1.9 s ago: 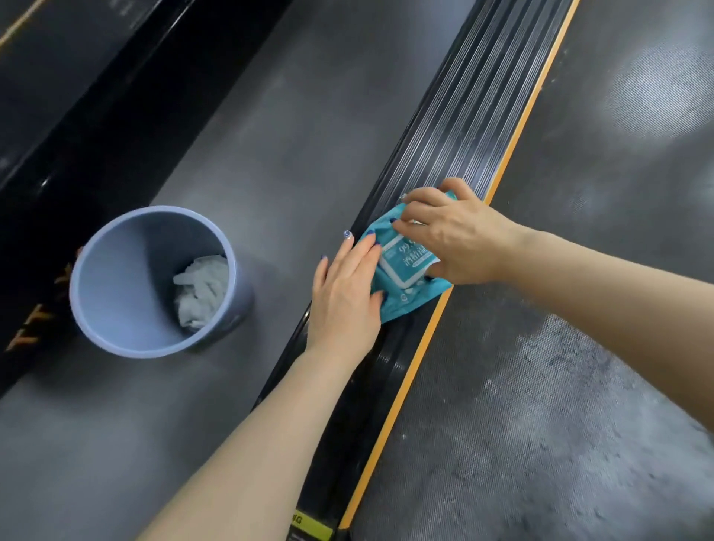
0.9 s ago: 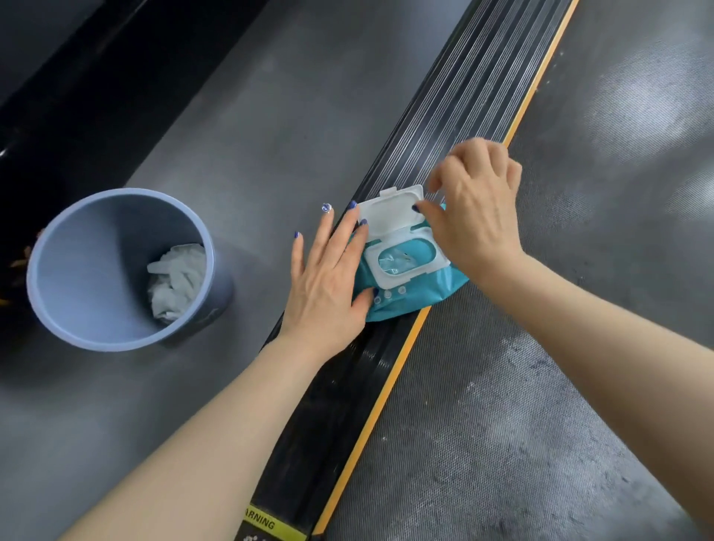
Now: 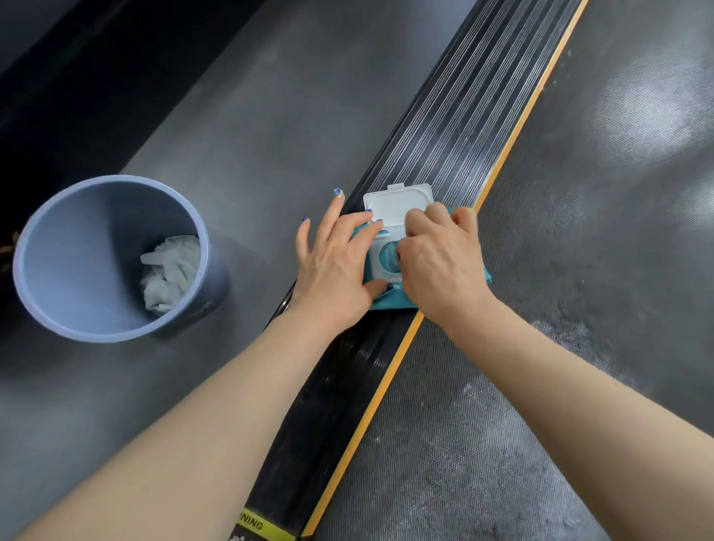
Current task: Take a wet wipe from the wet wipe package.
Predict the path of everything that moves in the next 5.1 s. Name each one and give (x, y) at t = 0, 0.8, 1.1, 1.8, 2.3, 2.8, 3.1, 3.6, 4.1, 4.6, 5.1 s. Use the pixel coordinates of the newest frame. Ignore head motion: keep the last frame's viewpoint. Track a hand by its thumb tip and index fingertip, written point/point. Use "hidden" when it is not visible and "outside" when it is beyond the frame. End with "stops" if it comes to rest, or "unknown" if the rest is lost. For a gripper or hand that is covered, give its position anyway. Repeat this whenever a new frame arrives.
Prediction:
teal wet wipe package with white flip lid: (411, 262) (411, 262) (408, 264) (408, 262) (410, 261) (411, 262) (411, 259) (439, 278) (447, 288) (442, 310) (442, 310)
white wet wipe: hidden hidden (405, 260) (401, 259) (401, 259) (401, 261) (407, 260) (524, 248) (545, 275) (707, 227) (612, 186)
left hand: (382, 283)/(371, 222) (382, 280)/(369, 220) (384, 283)/(372, 219) (389, 277)/(373, 215) (386, 277)/(371, 215) (385, 278)/(370, 216) (386, 278)/(371, 217) (404, 289)/(392, 204) (436, 304)/(441, 261) (461, 247)/(452, 245) (556, 144)/(581, 130)
right hand: (417, 266)/(420, 268) (413, 249)/(421, 260) (425, 255)/(425, 255) (425, 249)/(428, 255) (431, 242)/(438, 258) (426, 264)/(439, 268) (448, 245)/(460, 259) (614, 160)/(607, 198) (662, 163)/(626, 218) unknown

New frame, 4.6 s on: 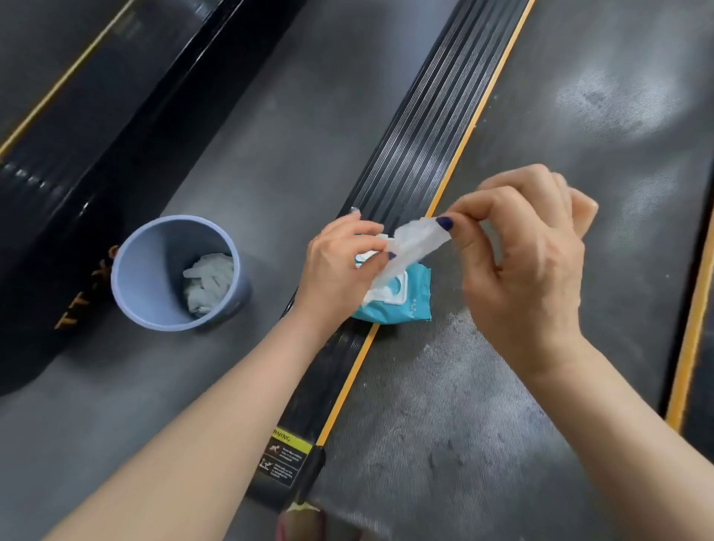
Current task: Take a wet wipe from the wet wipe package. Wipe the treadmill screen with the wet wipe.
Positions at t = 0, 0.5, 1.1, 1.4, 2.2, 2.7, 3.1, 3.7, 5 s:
teal wet wipe package with white flip lid: (385, 289) (385, 289) (385, 289) (366, 284) (372, 286) (375, 284) (375, 280) (422, 241) hidden
white wet wipe: (408, 245) (404, 230) (311, 263) (328, 283) (315, 273) (307, 268) (304, 274) (462, 116) hidden
left hand: (383, 252)/(381, 251) (385, 217)/(396, 210) (302, 260)/(305, 259) (313, 268)/(327, 259) (346, 244)/(372, 243) (333, 303)/(352, 282) (346, 291)/(365, 266) (410, 84)/outside unknown
right hand: (463, 201)/(458, 219) (436, 225)/(441, 193) (410, 278)/(399, 268) (383, 293)/(375, 273) (387, 286)/(403, 239) (373, 310)/(379, 292) (383, 307)/(387, 298) (472, 161)/(495, 122) unknown

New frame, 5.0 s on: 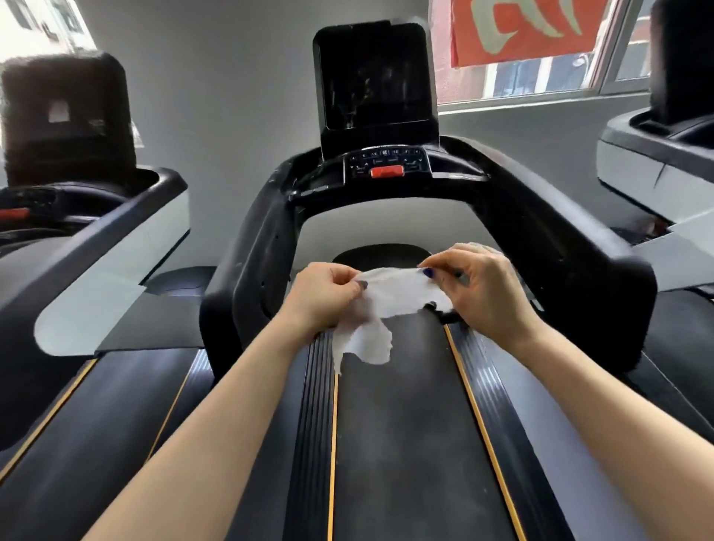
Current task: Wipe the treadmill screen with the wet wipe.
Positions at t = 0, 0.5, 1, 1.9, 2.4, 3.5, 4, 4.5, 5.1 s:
white wet wipe: (385, 301) (428, 174) (367, 141) (362, 84) (355, 83) (353, 73) (348, 63) (341, 43) (331, 50)
left hand: (360, 283)/(370, 289) (400, 154)/(427, 146) (348, 129)/(364, 102) (353, 74)/(357, 78) (349, 81)/(351, 77) (339, 65)/(346, 58) (340, 75)/(350, 63) (316, 77)/(319, 66) (322, 80)/(318, 69)
right hand: (427, 270)/(421, 269) (467, 159)/(459, 158) (382, 126)/(374, 121) (367, 76)/(366, 77) (361, 78)/(360, 69) (355, 71)/(355, 71) (351, 59)/(350, 60) (344, 40)/(340, 41) (333, 58)/(330, 57)

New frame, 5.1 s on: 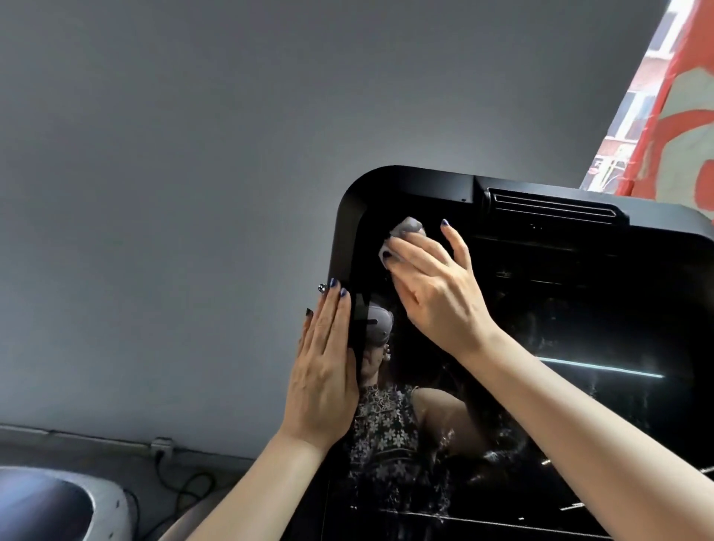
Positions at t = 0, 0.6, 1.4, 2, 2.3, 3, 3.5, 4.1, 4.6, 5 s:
white wet wipe: (402, 240) (392, 232) (419, 242) (425, 262) (458, 247) (487, 258) (433, 240) (382, 319) (403, 260) (413, 317)
left hand: (345, 342)/(341, 295) (343, 344)/(340, 297) (346, 354)/(340, 305) (346, 356)/(340, 308) (347, 357)/(342, 310) (345, 357)/(342, 311) (345, 367)/(339, 319) (344, 379)/(335, 332) (341, 379)/(336, 333) (349, 381)/(347, 335)
right hand: (402, 268)/(391, 259) (398, 250)/(384, 235) (412, 278)/(408, 241) (423, 314)/(414, 265) (444, 290)/(444, 243) (493, 305)/(475, 259) (432, 283)/(418, 242) (387, 376)/(368, 327) (402, 310)/(391, 264) (428, 374)/(401, 328)

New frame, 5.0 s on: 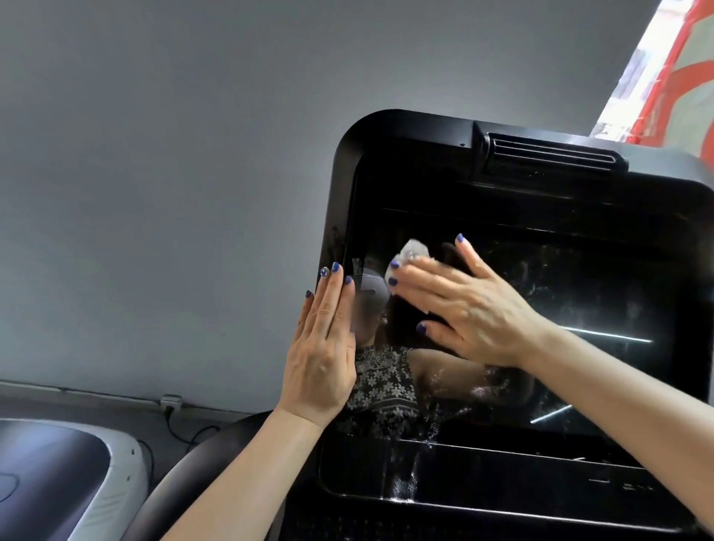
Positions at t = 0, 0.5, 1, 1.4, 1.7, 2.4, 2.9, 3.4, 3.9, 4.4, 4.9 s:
white wet wipe: (408, 263) (429, 269) (466, 219) (476, 273) (465, 237) (508, 309) (491, 203) (568, 212) (592, 212) (614, 225) (641, 213)
left hand: (345, 324)/(344, 280) (352, 328)/(342, 284) (354, 338)/(355, 291) (355, 337)/(357, 292) (355, 336)/(357, 292) (357, 335)/(357, 292) (377, 312)/(381, 267) (384, 310)/(388, 267) (534, 313)/(538, 263) (543, 255)/(517, 217) (549, 263)/(524, 218)
right hand: (422, 317)/(396, 274) (434, 329)/(417, 277) (458, 268)/(450, 221) (478, 326)/(461, 276) (458, 292)/(450, 241) (504, 363)/(490, 313) (478, 242)/(475, 197) (559, 244)/(552, 199) (590, 248)/(571, 211) (614, 266)/(592, 227) (634, 252)/(614, 209)

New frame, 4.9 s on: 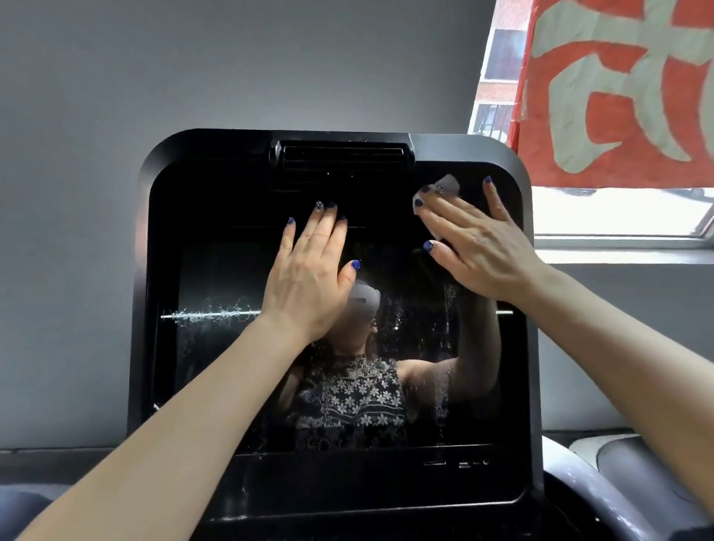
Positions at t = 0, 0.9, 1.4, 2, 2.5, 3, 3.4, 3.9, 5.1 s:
white wet wipe: (436, 199) (484, 205) (496, 298) (457, 298) (427, 259) (408, 238) (383, 245) (349, 298) (454, 302)
left hand: (352, 259)/(336, 218) (421, 424)/(427, 378) (419, 426)/(427, 380) (394, 438)/(399, 390) (395, 440)/(400, 392) (375, 454)/(379, 408) (374, 459)/(377, 411) stops
right hand: (432, 237)/(421, 198) (478, 244)/(468, 204) (490, 346)/(481, 300) (449, 346)/(440, 301) (414, 312)/(410, 261) (398, 288)/(391, 240) (394, 292)/(370, 251) (368, 348)/(338, 308) (474, 348)/(443, 311)

